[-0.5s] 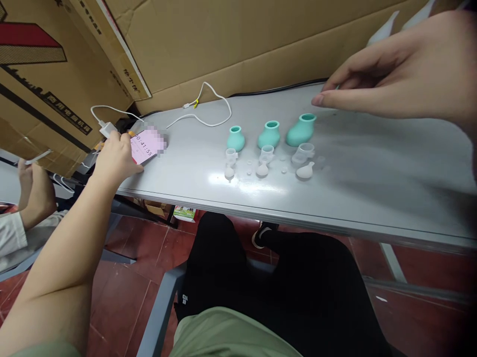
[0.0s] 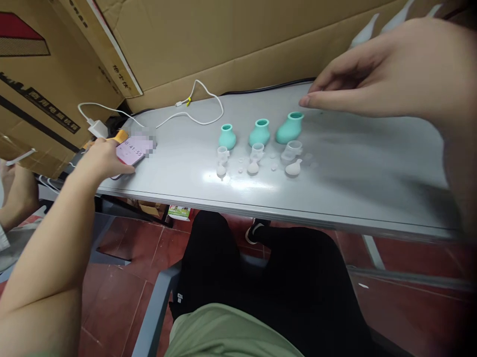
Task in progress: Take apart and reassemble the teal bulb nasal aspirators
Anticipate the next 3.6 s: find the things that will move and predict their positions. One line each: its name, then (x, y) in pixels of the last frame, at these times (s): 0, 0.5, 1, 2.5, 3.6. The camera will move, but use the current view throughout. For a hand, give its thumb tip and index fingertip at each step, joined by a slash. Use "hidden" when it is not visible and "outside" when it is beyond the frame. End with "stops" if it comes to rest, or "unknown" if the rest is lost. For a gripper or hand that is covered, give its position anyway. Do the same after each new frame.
smartphone: (134, 150) (131, 159) stops
white aspirator nozzle tip: (221, 170) (221, 170) (221, 170) (242, 104) (261, 97)
tiny clear plastic cap: (240, 171) (240, 171) (240, 171) (280, 102) hidden
left hand: (129, 169)/(118, 150) (144, 156)/(120, 144) (215, 169)/(219, 160) (273, 122)/(252, 123) (261, 107)/(242, 113)
right hand: (306, 109)/(316, 102) (303, 106)/(313, 107) (246, 159)/(246, 161) (271, 112)/(283, 106) (259, 98)/(274, 90)

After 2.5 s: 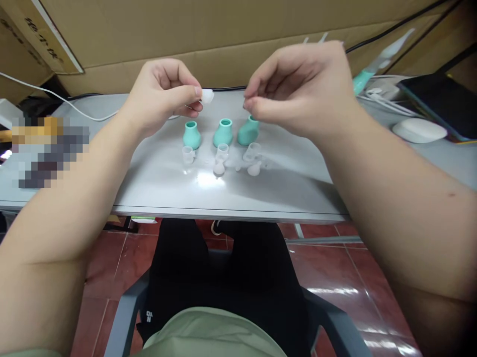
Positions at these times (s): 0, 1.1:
white aspirator nozzle tip: (206, 96) (228, 91)
left hand: (242, 121)/(218, 120) (229, 101)/(209, 106)
right hand: (237, 109)/(250, 103) (230, 89)/(242, 83)

